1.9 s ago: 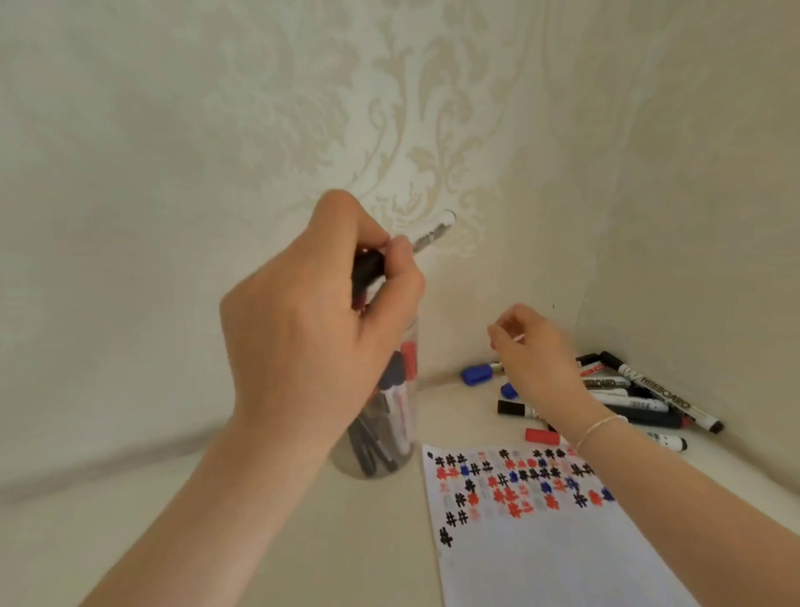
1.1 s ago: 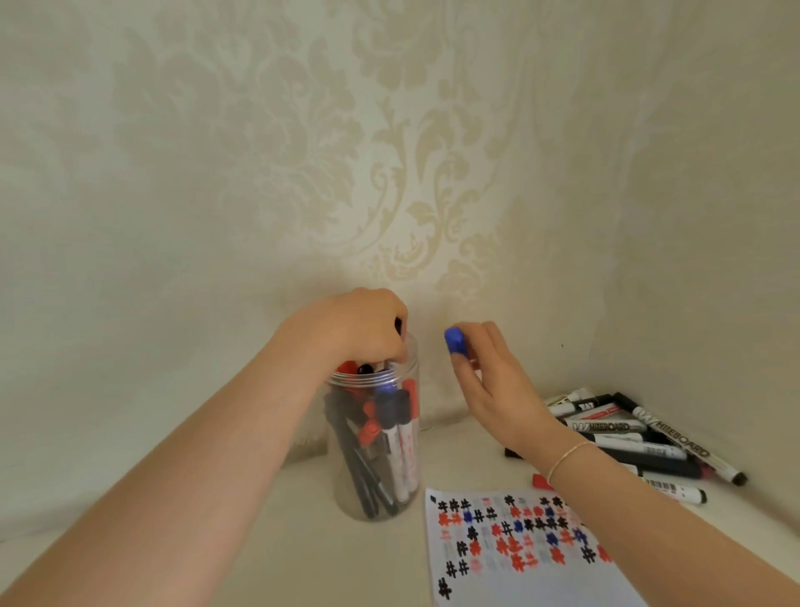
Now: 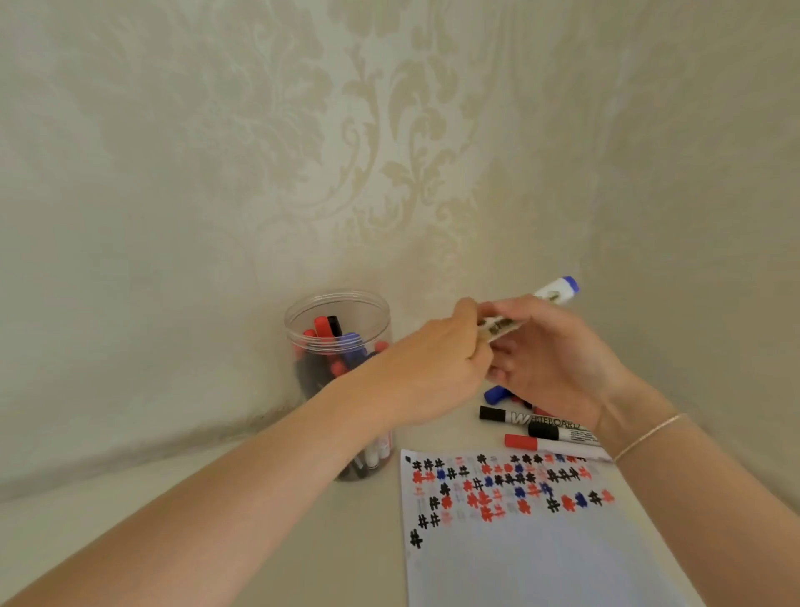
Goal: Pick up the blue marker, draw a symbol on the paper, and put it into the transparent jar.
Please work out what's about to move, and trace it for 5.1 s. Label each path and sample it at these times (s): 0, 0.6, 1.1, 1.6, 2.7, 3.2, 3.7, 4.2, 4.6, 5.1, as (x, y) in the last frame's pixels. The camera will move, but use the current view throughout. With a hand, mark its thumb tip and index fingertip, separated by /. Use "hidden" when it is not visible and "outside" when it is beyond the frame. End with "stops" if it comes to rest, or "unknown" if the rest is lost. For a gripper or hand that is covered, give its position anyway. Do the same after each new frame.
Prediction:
blue-capped marker: (510, 322) (532, 346) (505, 450) (479, 472) (481, 468) (510, 444) (470, 469) (468, 465) (453, 464) (427, 482)
left hand: (492, 334)/(488, 329) (513, 377)/(485, 369) (438, 593)/(437, 467) (439, 594)/(435, 474) (437, 596)/(433, 471) (436, 524)/(434, 445) (436, 508)/(444, 457) (431, 485)/(429, 470) (442, 483)/(449, 469) (410, 447)/(408, 489)
right hand: (482, 313)/(483, 326) (500, 324)/(525, 349) (446, 465)/(463, 468) (434, 483)/(455, 495) (438, 483)/(456, 494) (477, 416)/(477, 424) (450, 441)/(454, 459) (447, 455)/(458, 465) (467, 428)/(464, 437) (449, 439)/(469, 493)

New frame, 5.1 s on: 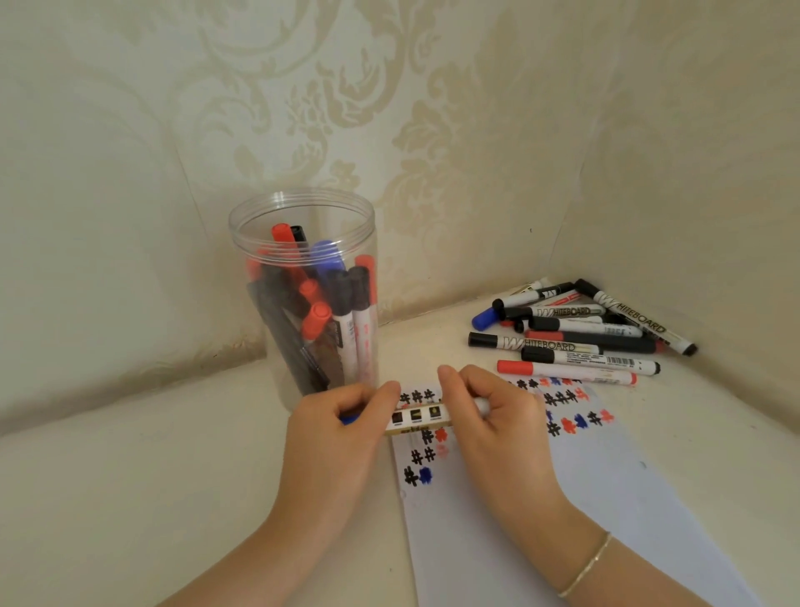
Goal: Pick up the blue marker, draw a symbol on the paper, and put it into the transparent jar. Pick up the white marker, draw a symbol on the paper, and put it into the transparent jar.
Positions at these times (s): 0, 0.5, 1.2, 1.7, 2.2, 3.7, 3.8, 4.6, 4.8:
blue-capped marker: (419, 417) (426, 415) (305, 53) (324, 265) stops
white marker with black label and cap: (535, 297) (535, 297) (506, 263) (479, 231) (541, 296) (543, 361) (522, 378) (512, 380) (506, 382)
left hand: (396, 380)/(395, 425) (405, 382)/(398, 429) outside (353, 180)/(326, 186) (486, 299)/(480, 186) (452, 522)/(441, 405) stops
right hand: (441, 368)/(468, 426) (450, 366)/(472, 419) (500, 304)/(489, 288) (449, 220)/(437, 199) (482, 244)/(472, 266) (451, 373)/(490, 387) (438, 388)/(467, 405) (450, 409)/(469, 421) (444, 409)/(464, 419)

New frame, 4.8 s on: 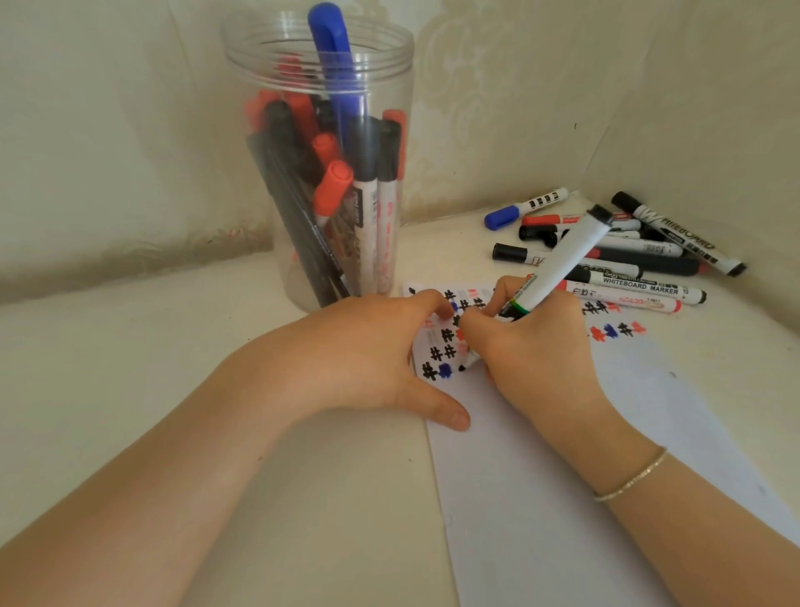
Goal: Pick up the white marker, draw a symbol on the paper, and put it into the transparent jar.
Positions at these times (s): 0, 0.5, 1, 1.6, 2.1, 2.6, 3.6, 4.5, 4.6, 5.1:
white marker with black label and cap: (541, 284) (539, 284) (551, 282) (600, 295) (541, 307) (542, 292) (558, 145) (378, 62) (375, 69) (374, 93)
white whiteboard marker with black cap: (569, 263) (569, 263) (569, 263) (569, 263) (569, 263) (569, 263) hidden hidden (518, 253) (496, 129)
left hand: (477, 420)/(464, 306) (477, 421)/(464, 305) (477, 424)/(461, 306) (424, 333)/(466, 282) (457, 348)/(492, 285) (506, 289)/(509, 300) (611, 59)/(547, 53) (405, 2)/(382, 34) (390, 4)/(391, 36) outside
right hand: (467, 312)/(488, 323) (464, 314)/(484, 327) (471, 300)/(493, 321) (543, 256)/(567, 279) (496, 275)/(515, 299) (535, 254)/(514, 273) (554, 151)/(594, 183) (506, 235)/(501, 239) (492, 233)/(488, 240) (548, 39)/outside

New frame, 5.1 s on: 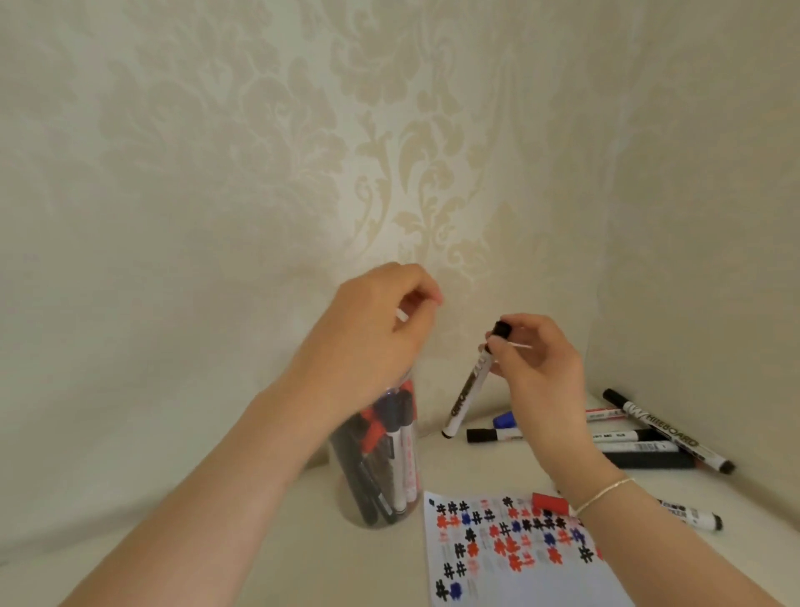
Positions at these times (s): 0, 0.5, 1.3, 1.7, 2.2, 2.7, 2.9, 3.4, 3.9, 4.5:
white whiteboard marker with black cap: (475, 380) (558, 476) (537, 433) (540, 446) (548, 483) (557, 496) (558, 491) (562, 489) (561, 491) (587, 508)
left hand: (431, 296)/(449, 294) (524, 457)/(525, 404) (523, 466)/(524, 481) (536, 492)/(522, 457) outside/(482, 517) outside/(490, 517) outside/(490, 518) outside/(488, 519) outside/(490, 521) (451, 510)/(466, 463)
right hand: (492, 336)/(497, 319) (505, 437)/(496, 444) (487, 422)/(503, 460) (497, 433)/(505, 463) (475, 485)/(495, 501) (503, 523)/(522, 542) (506, 521)/(517, 539) (505, 523)/(520, 540) (504, 518)/(521, 537) (546, 464)/(532, 481)

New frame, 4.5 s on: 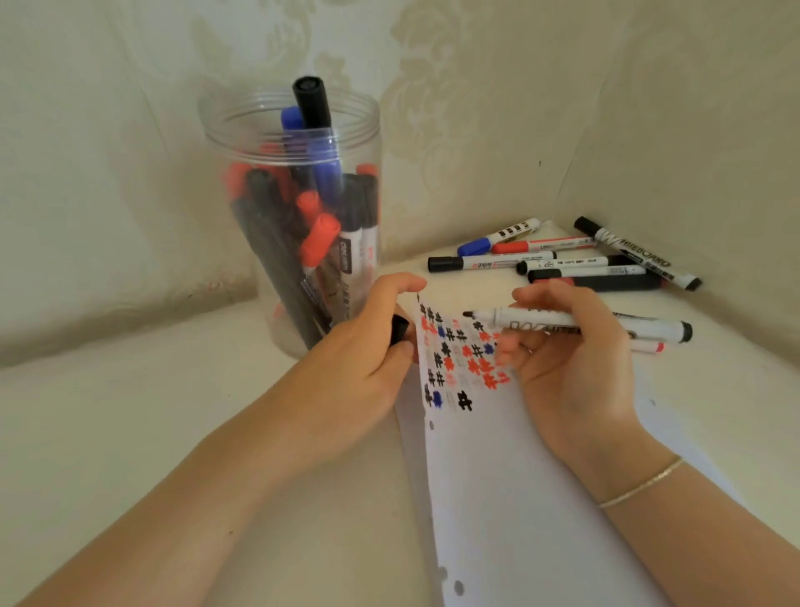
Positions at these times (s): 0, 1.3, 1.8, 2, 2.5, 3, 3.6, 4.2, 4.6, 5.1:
white whiteboard marker with black cap: (578, 323) (529, 329) (477, 332) (452, 342) (479, 316) outside (331, 156) (335, 182) (335, 200) (335, 200)
white whiteboard marker with black cap: (491, 262) (491, 262) (491, 262) (491, 262) (491, 262) (491, 262) (473, 264) (458, 178) (496, 243) (580, 234)
left hand: (419, 336)/(440, 282) (459, 361)/(472, 341) (460, 313)/(438, 371) (414, 297)/(412, 372) (468, 307)/(439, 302) unknown
right hand: (536, 279)/(522, 297) (491, 294)/(510, 326) (522, 276)/(523, 319) (491, 282)/(503, 335) (521, 265)/(536, 304) (451, 109)/(421, 86) (474, 254)/(453, 243) (436, 190)/(437, 177) (474, 260)/(461, 245) (507, 233)/(498, 265)

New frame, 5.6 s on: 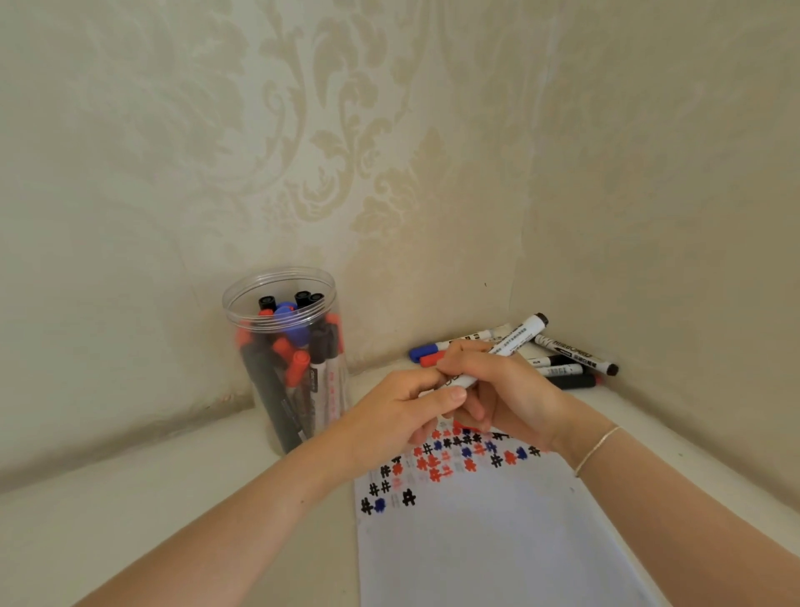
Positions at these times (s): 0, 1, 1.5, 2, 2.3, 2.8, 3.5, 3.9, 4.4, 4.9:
white whiteboard marker with black cap: (485, 360) (484, 423) (481, 420) (485, 419) (479, 424) (510, 419) (452, 434) (445, 426) (433, 445) (418, 325)
left hand: (463, 384)/(476, 408) (416, 477)/(421, 444) (425, 531)/(425, 437) (424, 532)/(424, 438) (424, 531)/(424, 437) (412, 480)/(417, 421) (416, 458)/(422, 442) (414, 441)/(410, 456) (419, 419)/(397, 468) (405, 293)/(373, 280)
right hand: (436, 363)/(457, 385) (442, 437)/(450, 447) (440, 435)/(460, 449) (441, 437)/(455, 450) (441, 441)/(452, 453) (444, 403)/(459, 422) (432, 417)/(431, 431) (492, 370)/(487, 383) (453, 394)/(489, 441) (441, 307)/(454, 327)

